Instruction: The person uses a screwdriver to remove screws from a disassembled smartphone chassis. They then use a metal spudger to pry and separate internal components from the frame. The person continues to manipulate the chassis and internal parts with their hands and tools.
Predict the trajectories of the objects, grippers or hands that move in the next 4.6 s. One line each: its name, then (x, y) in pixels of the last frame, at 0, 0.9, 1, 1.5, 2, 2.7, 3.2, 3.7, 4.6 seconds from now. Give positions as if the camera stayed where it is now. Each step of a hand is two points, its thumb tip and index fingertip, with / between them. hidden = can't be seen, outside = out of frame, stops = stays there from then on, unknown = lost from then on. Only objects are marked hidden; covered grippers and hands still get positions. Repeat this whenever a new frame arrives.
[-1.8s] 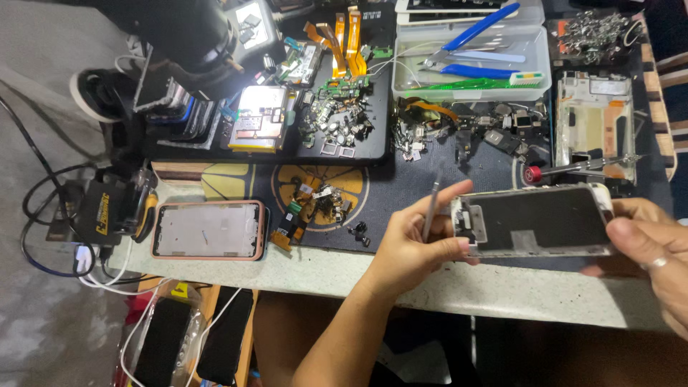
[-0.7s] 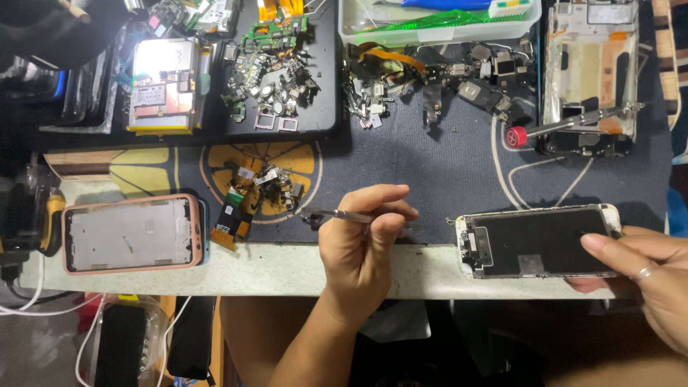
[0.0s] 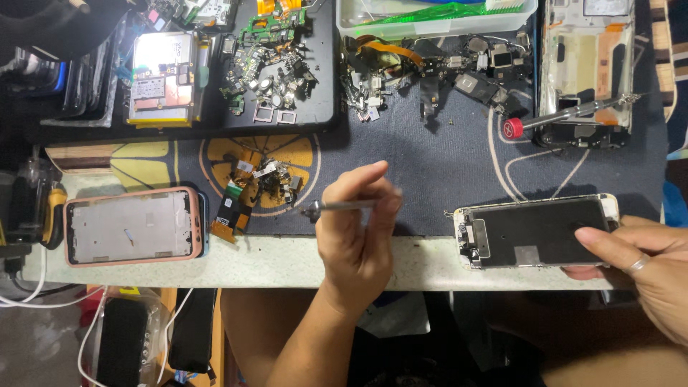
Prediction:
white-edged phone screen assembly: (535, 232) (496, 221) (494, 215) (500, 216) (505, 201) (483, 194) (490, 200) (491, 194) (471, 213)
red-capped screwdriver: (564, 115) (564, 115) (564, 115) (564, 115) (544, 104) (353, 210) (385, 227) (378, 212) (377, 208)
slim silver metal tool: (349, 204) (536, 55) (550, 55) (597, 56) (571, 71) stops
left hand: (396, 197)/(379, 168) (521, 87)/(552, 58) (565, 68)/(598, 38) (606, 86)/(603, 75) (553, 124)/(584, 99) (345, 220)/(318, 217) (387, 219)/(367, 226) (380, 211)/(357, 210) (378, 206)/(353, 203)
right hand: (591, 237)/(581, 259) (549, 224)/(540, 233) (542, 215)/(533, 229) (544, 213)/(532, 229) (547, 205)/(536, 218) (521, 196)/(532, 218) (532, 205)/(543, 223) (537, 234)/(568, 203) (477, 248)/(473, 217)

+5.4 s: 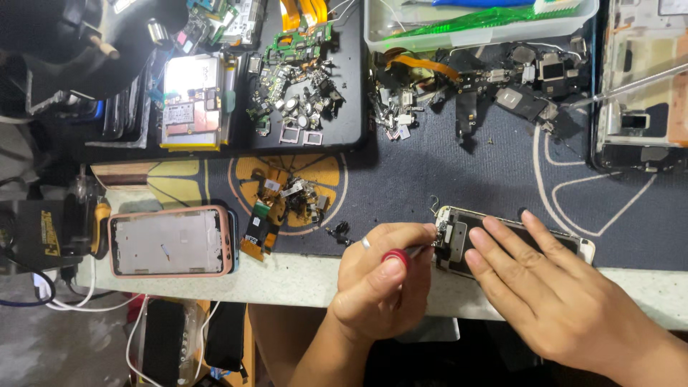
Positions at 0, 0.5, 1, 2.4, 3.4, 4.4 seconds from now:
red-capped screwdriver: (412, 254) (395, 254) (418, 259) (427, 258) (432, 259) (381, 246)
left hand: (426, 246)/(390, 253) (417, 246)/(362, 256) (443, 260)/(407, 269) (413, 295)/(416, 253) (425, 296)/(420, 257) (379, 274)/(387, 254)

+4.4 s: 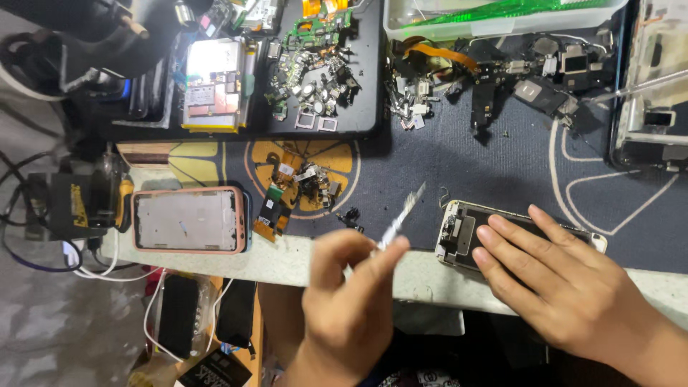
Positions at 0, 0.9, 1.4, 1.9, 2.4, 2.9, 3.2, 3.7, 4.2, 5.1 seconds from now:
red-capped screwdriver: (391, 232) (436, 217) (454, 216) (484, 210) (467, 206) (451, 203) (456, 202) (424, 204) (441, 207) (383, 247)
left hand: (387, 260)/(396, 241) (446, 213)/(435, 212) (464, 214)/(460, 211) (486, 222)/(504, 209) (484, 219)/(483, 202) (469, 211)/(465, 201) (460, 209)/(461, 203) (447, 199)/(414, 191) (463, 211)/(434, 202) (409, 245)/(355, 243)
right hand: (504, 280)/(482, 249) (505, 277)/(481, 249) (496, 276)/(481, 250) (498, 275)/(479, 247) (498, 275)/(480, 246) (495, 275)/(481, 245) (497, 276)/(483, 249) (502, 277)/(483, 249) (502, 274)/(484, 252) (491, 276)/(482, 243)

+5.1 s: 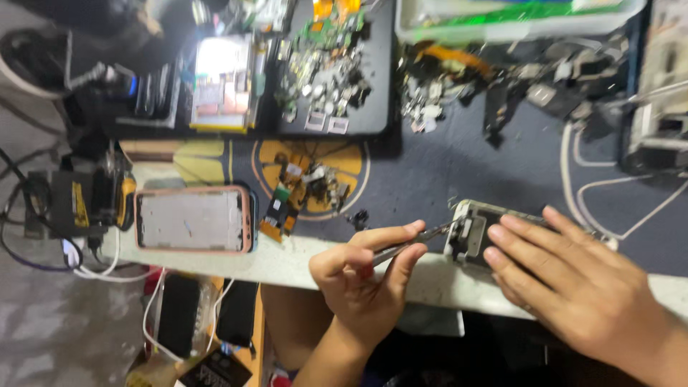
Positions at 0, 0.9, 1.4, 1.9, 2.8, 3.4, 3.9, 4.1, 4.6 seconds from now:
red-capped screwdriver: (396, 249) (407, 256) (414, 256) (414, 264) (413, 265) (415, 269) (414, 274) (411, 269) (410, 261)
left hand: (421, 247)/(368, 245) (402, 269)/(402, 257) (406, 274)/(407, 258) (405, 279)/(406, 265) (405, 277)/(405, 267) (406, 281)/(409, 270) (408, 280)/(411, 275) (407, 276)/(405, 272) (405, 270)/(405, 266)

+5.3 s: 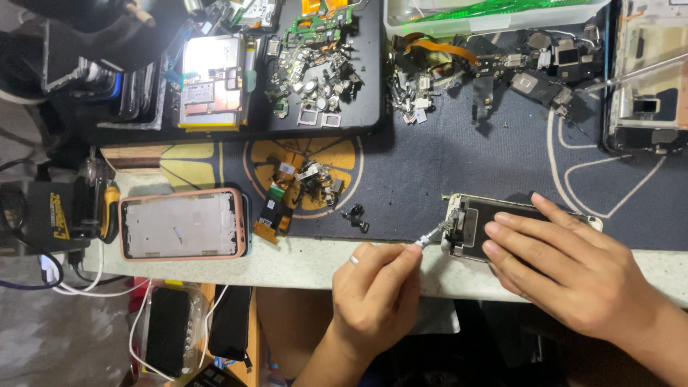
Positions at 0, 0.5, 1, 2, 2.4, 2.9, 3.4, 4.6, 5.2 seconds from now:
red-capped screwdriver: (417, 245) (419, 239) (436, 235) (431, 232) (443, 176) (475, 192) hidden hidden hidden
left hand: (412, 259)/(414, 248) (412, 256)/(415, 241) (419, 272)/(428, 228) (422, 253)/(429, 238) (448, 186)/(408, 166) (470, 188)/(469, 170) (475, 187)/(479, 169) (467, 184)/(472, 163) (468, 185)/(476, 171)

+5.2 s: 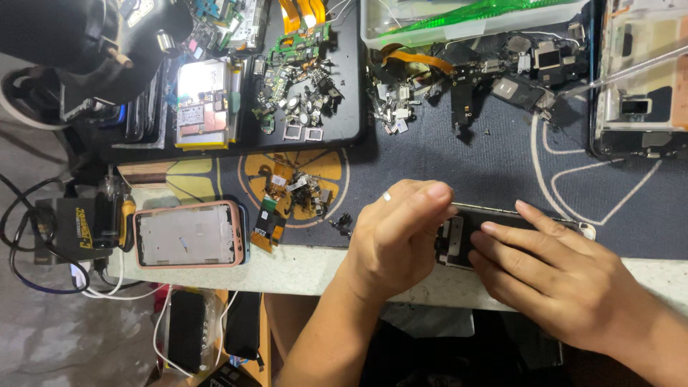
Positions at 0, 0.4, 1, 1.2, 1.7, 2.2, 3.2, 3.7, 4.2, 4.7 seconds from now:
red-capped screwdriver: hidden (432, 209) hidden hidden hidden (439, 162) (464, 159) (459, 156) (386, 180) (407, 216)
left hand: (443, 197)/(435, 188) (438, 204)/(413, 191) (438, 204)/(419, 192) (442, 204)/(441, 192) (441, 202)/(426, 193) (435, 201)/(456, 182) (438, 196)/(436, 198) (448, 208)/(444, 199) (416, 203)/(403, 205) (424, 249)/(425, 229)
right hand: (492, 279)/(475, 258) (497, 277)/(480, 258) (493, 275)/(478, 256) (491, 276)/(474, 257) (492, 272)/(477, 255) (506, 284)/(489, 263) (508, 290)/(484, 267) (508, 287)/(485, 264) (498, 284)/(480, 257) (501, 284)/(480, 245)

